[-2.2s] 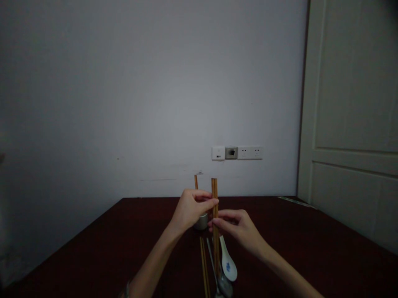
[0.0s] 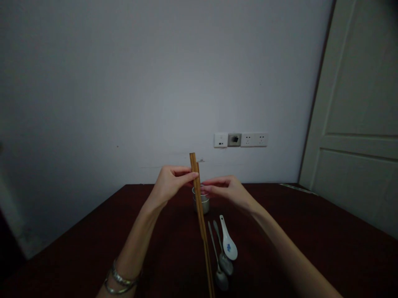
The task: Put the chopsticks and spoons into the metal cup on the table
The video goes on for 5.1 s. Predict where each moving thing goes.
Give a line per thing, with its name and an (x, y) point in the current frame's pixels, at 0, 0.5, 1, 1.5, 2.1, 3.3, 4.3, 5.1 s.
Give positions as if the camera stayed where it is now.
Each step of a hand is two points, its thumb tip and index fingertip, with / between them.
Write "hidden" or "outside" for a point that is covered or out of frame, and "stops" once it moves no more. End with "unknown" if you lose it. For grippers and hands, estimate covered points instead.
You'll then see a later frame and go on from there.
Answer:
pair of wooden chopsticks: (199, 199) (197, 196) (200, 164) (201, 168) (199, 178) (199, 181) (199, 182) (203, 183)
left hand: (199, 175)/(200, 176) (201, 177)/(201, 183) (181, 173)/(183, 172) (176, 192)/(178, 193) (173, 198)/(176, 199) (175, 198)/(176, 200) stops
right hand: (208, 189)/(202, 184) (199, 195)/(195, 198) (202, 167)/(201, 170) (201, 166)/(202, 167) (198, 177)/(199, 178) (199, 182)/(200, 183) (200, 182)/(200, 183) (236, 196)/(234, 196)

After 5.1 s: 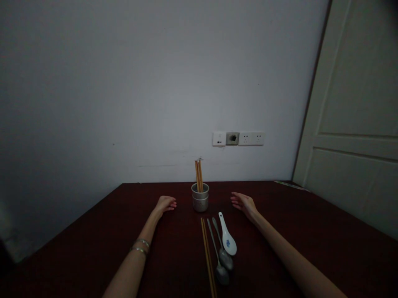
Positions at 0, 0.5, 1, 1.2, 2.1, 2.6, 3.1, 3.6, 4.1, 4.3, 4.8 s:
pair of wooden chopsticks: (208, 255) (208, 255) (208, 255) (208, 255) (206, 259) (204, 257) (210, 230) (215, 213) stops
left hand: (176, 199)/(175, 200) (175, 199)/(176, 201) (179, 202)/(179, 205) (195, 214)/(192, 219) (210, 231)/(204, 232) (208, 231)/(205, 234) (215, 194)/(212, 200) (221, 189)/(217, 189) (221, 190)/(216, 189) (222, 190)/(218, 189) (226, 195)/(226, 200)
right hand: (234, 194)/(232, 194) (235, 196)/(233, 196) (235, 198)/(232, 197) (235, 198)/(231, 198) (234, 198)/(231, 198) (235, 199)/(230, 198) (231, 197)/(227, 197) (226, 177)/(221, 173) (221, 179)/(219, 178) stops

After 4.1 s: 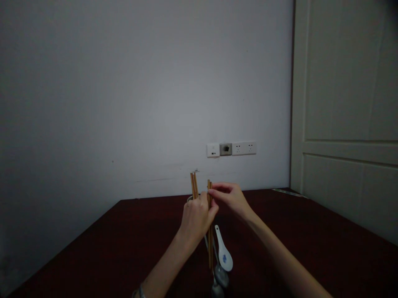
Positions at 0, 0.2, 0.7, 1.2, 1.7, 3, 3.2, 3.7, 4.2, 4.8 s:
left hand: (213, 202)/(209, 201) (213, 202)/(210, 201) (216, 206)/(217, 211) (215, 206)/(215, 213) (214, 206)/(215, 213) (215, 206)/(215, 213) (215, 206)/(215, 213) (216, 206)/(215, 214) (216, 208)/(215, 216) (215, 210)/(214, 218)
right hand: (210, 191)/(210, 189) (211, 192)/(210, 190) (211, 192)/(209, 191) (210, 193)/(208, 191) (211, 192)/(209, 190) (211, 191)/(209, 189) (211, 191)/(209, 188) (211, 191)/(208, 180) (212, 192)/(208, 182) (212, 194)/(208, 185)

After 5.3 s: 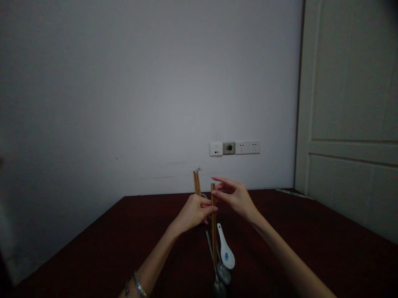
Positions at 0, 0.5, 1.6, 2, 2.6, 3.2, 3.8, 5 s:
pair of wooden chopsticks: (214, 227) (214, 228) (203, 189) (202, 174) (202, 191) stops
left hand: (218, 209)/(217, 216) (218, 209)/(216, 217) (190, 186)/(192, 183) (171, 198)/(173, 199) (172, 201)/(174, 202) (172, 204)/(174, 205) (171, 207)/(174, 208) (172, 211)/(173, 215)
right hand: (214, 193)/(211, 180) (214, 193)/(213, 186) (206, 165)/(207, 164) (205, 155)/(207, 153) (200, 177)/(202, 175) (200, 177)/(202, 177) (201, 179)/(203, 176) (241, 218)/(241, 214)

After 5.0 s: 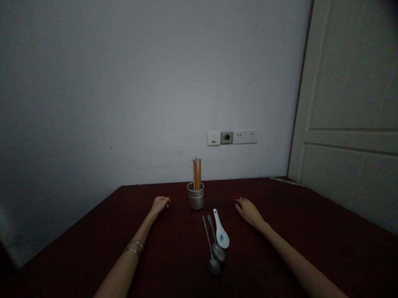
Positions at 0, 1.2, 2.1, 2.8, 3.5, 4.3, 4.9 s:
long thin metal spoon: (210, 243) (210, 243) hidden (211, 247) (205, 246) (206, 216) (215, 216)
left hand: (169, 199)/(170, 203) (208, 227)/(203, 230) unknown
right hand: (236, 204)/(236, 201) (237, 205)/(236, 201) (237, 205)/(236, 201) (238, 206)/(237, 201) (237, 206)/(236, 201) (223, 185)/(221, 185) (215, 182)/(216, 183)

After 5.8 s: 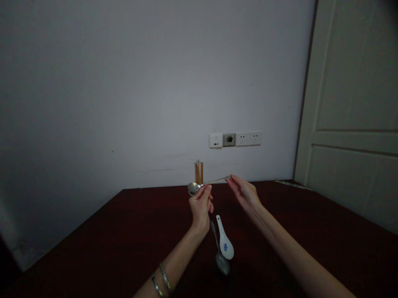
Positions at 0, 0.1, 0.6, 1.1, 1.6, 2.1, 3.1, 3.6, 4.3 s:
long thin metal spoon: (210, 183) (209, 184) (191, 179) (196, 191) (191, 168) (193, 180) (195, 188) stops
left hand: (210, 186)/(211, 186) (207, 185)/(210, 189) (190, 173)/(189, 173) (199, 180)/(198, 181) (191, 159)/(191, 159) (192, 171)/(193, 170) (195, 183)/(195, 183) stops
right hand: (232, 177)/(234, 177) (230, 177)/(232, 178) (207, 199)/(207, 202) (194, 218)/(196, 220) (235, 191)/(234, 191) (247, 195)/(245, 195) stops

